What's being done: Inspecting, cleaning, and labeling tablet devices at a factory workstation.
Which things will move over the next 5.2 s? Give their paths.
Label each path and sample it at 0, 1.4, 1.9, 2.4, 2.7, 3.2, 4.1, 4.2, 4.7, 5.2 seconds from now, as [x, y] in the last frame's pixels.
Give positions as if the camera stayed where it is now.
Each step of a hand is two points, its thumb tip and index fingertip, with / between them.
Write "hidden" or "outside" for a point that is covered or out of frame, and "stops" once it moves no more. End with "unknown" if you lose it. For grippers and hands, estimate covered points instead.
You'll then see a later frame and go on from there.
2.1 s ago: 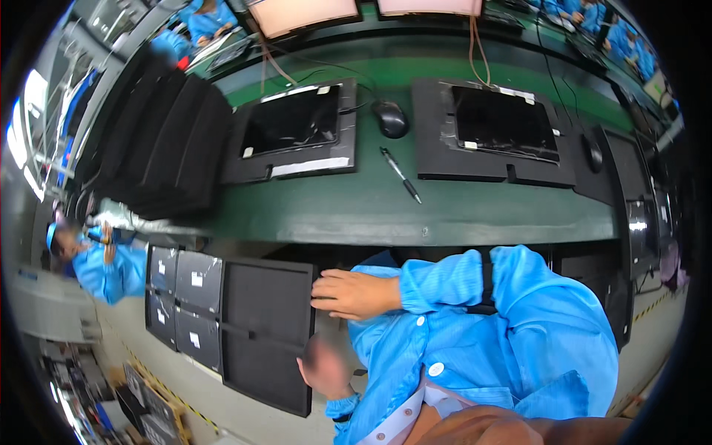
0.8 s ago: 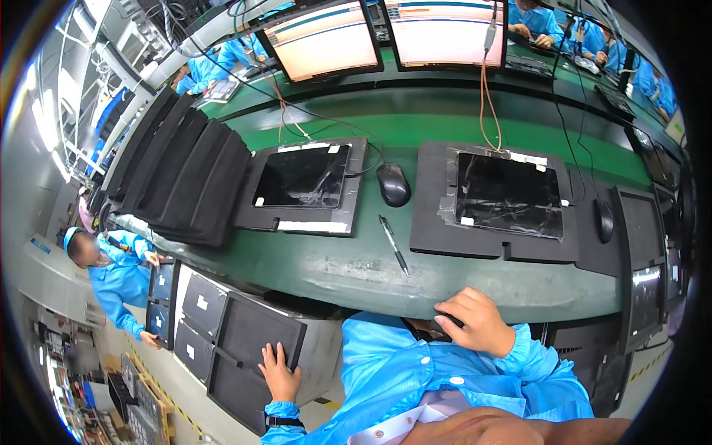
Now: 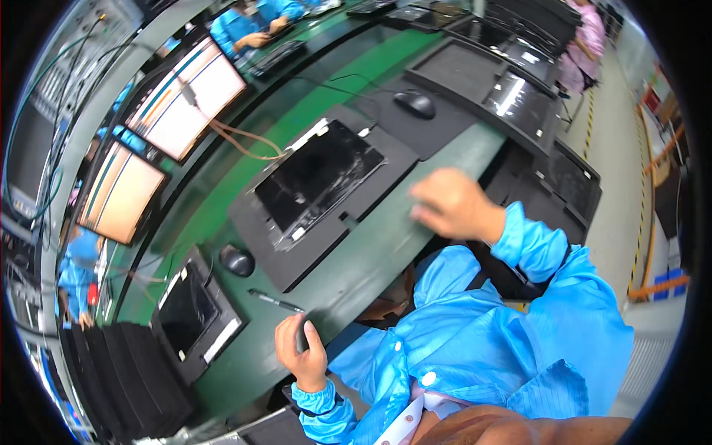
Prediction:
black tablet with protective film: hidden [405, 23] [405, 23] [407, 22] [411, 7] [457, 66] [414, 61] [414, 61] [414, 61] hidden
black tablet with smudged screen: hidden [428, 12] [428, 12] [428, 12] [428, 12] [428, 12] [428, 12] [399, 19] [407, 6] [438, 50]
flat black foam tray: hidden hidden hidden hidden hidden [399, 37] [410, 40] [394, 46] [395, 41] [490, 96]
left hand: [306, 325]/[301, 315] [306, 318]/[303, 312] [299, 330]/[295, 324] [302, 338]/[300, 336] [297, 341]/[296, 340] [294, 336]/[293, 334] [301, 329]/[299, 326] [303, 341]/[302, 338] [305, 318]/[298, 308] [336, 230]/[304, 199]
right hand: [419, 214]/[417, 194] [530, 125]/[536, 126] [424, 27]/[429, 37] [425, 28]/[428, 32] [449, 4]/[446, 5] [490, 44]/[484, 48] [419, 29]/[428, 35] [399, 36]/[408, 43] [430, 19]/[426, 24] [501, 66]/[501, 75]

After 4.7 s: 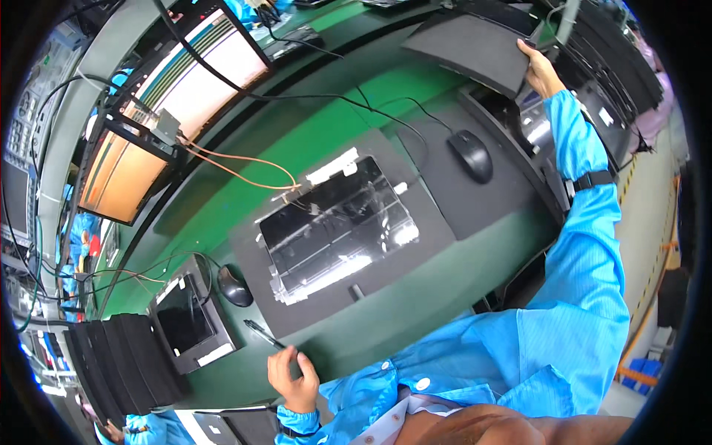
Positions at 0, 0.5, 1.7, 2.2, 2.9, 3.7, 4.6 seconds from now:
tablet with white label: [336, 228] [343, 229] [218, 435] [261, 431] [253, 430] stops
black tablet with smudged screen: [501, 16] [525, 88] hidden [496, 91] [513, 55] [298, 357] [285, 346]
flat black foam tray: [473, 50] [560, 162] hidden [553, 204] stops
black cable with white plug: [406, 126] [406, 126] [406, 126] [406, 126] [406, 126] [406, 126] [323, 302]
left hand: [298, 355]/[293, 349] [348, 283]/[320, 243] [241, 439]/[235, 434] [261, 442]/[260, 444] [317, 389]/[305, 360] [265, 394]/[262, 371] [245, 385]/[245, 375]
right hand: [521, 39]/[513, 40] [584, 133]/[579, 139] [433, 152]/[416, 124] [470, 142]/[482, 111] [538, 88]/[534, 69] [450, 155]/[463, 137] [327, 366]/[310, 362]

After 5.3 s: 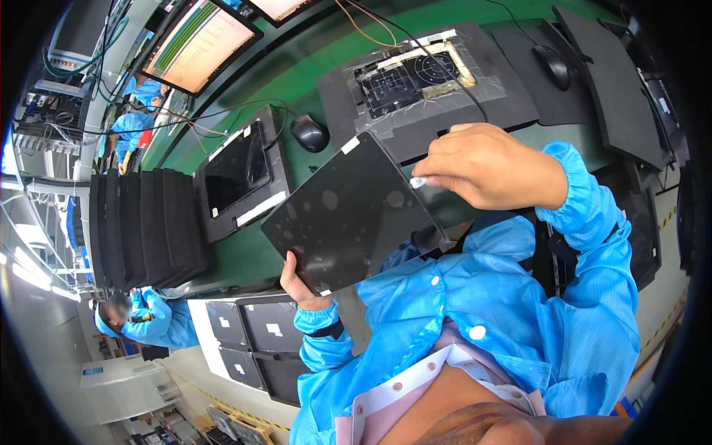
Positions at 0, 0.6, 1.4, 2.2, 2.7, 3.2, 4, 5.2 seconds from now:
tablet with white label: [236, 170] [236, 170] [236, 170] [236, 170] [237, 164] [231, 354] [304, 380] [289, 382]
black tablet with smudged screen: [352, 215] [418, 135] [424, 83] [380, 102] stops
black cable with white plug: [456, 83] [468, 5] stops
left hand: [286, 256]/[292, 238] [363, 144]/[355, 121] [414, 139]/[375, 100] [285, 177]/[251, 155] [269, 172]/[236, 162] [233, 385]/[231, 372] [280, 385]/[268, 392] [418, 225]/[393, 172]
right hand: [435, 183]/[427, 173] [513, 99]/[495, 100] [488, 69]/[488, 69] [341, 129]/[330, 114] [272, 129]/[273, 116] [303, 108]/[297, 97] [309, 142]/[304, 119] [614, 193]/[625, 183]

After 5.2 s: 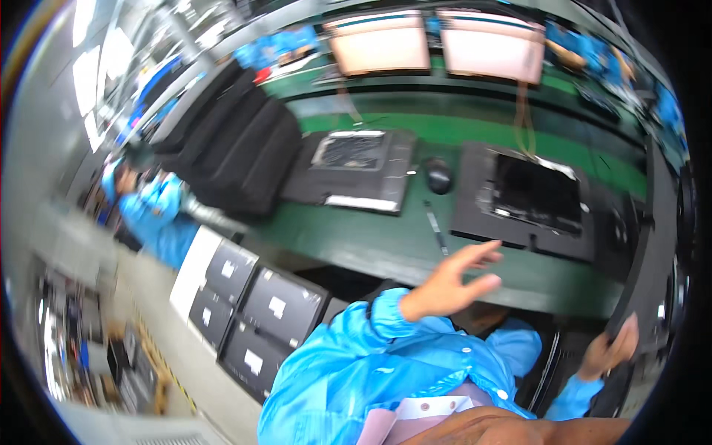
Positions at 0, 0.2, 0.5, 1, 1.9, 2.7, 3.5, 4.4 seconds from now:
black tablet with protective film: hidden hidden [648, 222] [648, 222] [639, 216] [437, 237] [318, 240] [355, 280]
flat black foam tray: [649, 250] [565, 204] [238, 163] [175, 111] stops
black cable with black plug: [412, 146] [412, 146] [412, 146] [412, 146] [412, 146] [412, 146] [377, 160] [392, 161]
left hand: [492, 283]/[493, 237] [493, 337]/[484, 247] [259, 241]/[220, 218] [146, 147]/[136, 126] [243, 177]/[215, 163] [433, 281]/[437, 254] [315, 264]/[322, 249] [330, 314]/[328, 304]
right hand: [617, 328]/[628, 320] [519, 353]/[528, 350] [463, 305]/[466, 301] [499, 289]/[500, 278] [656, 235]/[655, 235] [483, 192]/[466, 196] [390, 220]/[381, 208] [410, 243]/[392, 240]

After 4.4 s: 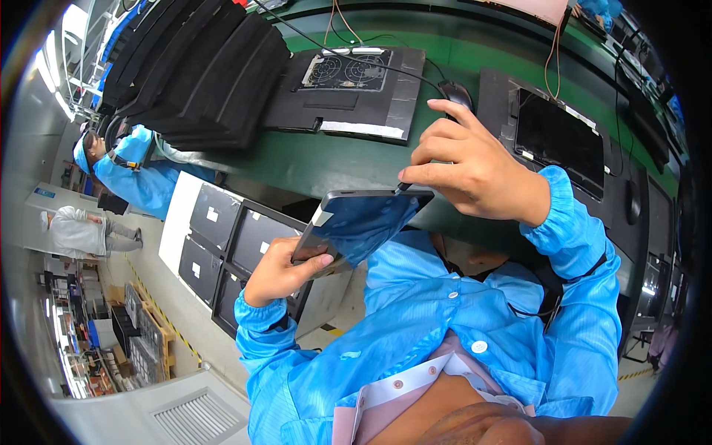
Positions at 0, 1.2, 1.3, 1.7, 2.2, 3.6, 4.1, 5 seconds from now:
black tablet with protective film: [362, 226] [353, 93] [358, 81] [355, 82] [362, 78] [349, 78] stops
black pen: [451, 164] [451, 164] [451, 164] [451, 164] [441, 145] [291, 236] [296, 223] [275, 284]
black cable with black plug: [417, 78] [446, 45] stops
left hand: [330, 262]/[327, 249] [311, 86]/[284, 61] [337, 111]/[302, 75] [331, 109]/[306, 87] [346, 98]/[316, 73] [267, 327]/[250, 331] [266, 329]/[250, 333] [261, 328]/[248, 328]
right hand: [432, 184]/[411, 179] [399, 101]/[393, 96] [391, 91]/[389, 86] [391, 109]/[412, 98] [448, 153]/[460, 144] [269, 242]/[276, 247] [275, 238]/[280, 246] [251, 310]/[254, 310]

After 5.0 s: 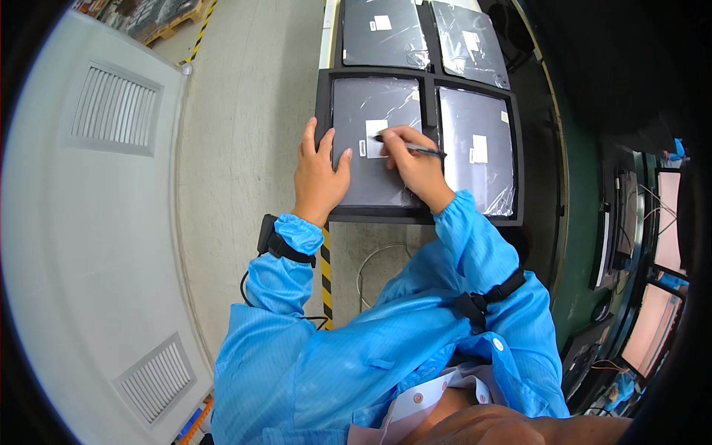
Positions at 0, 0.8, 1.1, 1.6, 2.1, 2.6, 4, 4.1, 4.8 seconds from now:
black foam tray with two slots: [428, 150] [458, 78] [427, 41] [626, 361] stops
black pen: [414, 149] [504, 335] [515, 318] [574, 293] stops
left hand: [347, 153]/[331, 131] [416, 122]/[414, 85] [391, 66]/[388, 36] [552, 311]/[565, 313] [554, 302]/[560, 306] [561, 302]/[566, 310] unknown
right hand: [384, 139]/[380, 139] [509, 320]/[516, 310] [528, 335]/[544, 323] [558, 395]/[565, 399] outside outside [509, 421]/[508, 421] stops

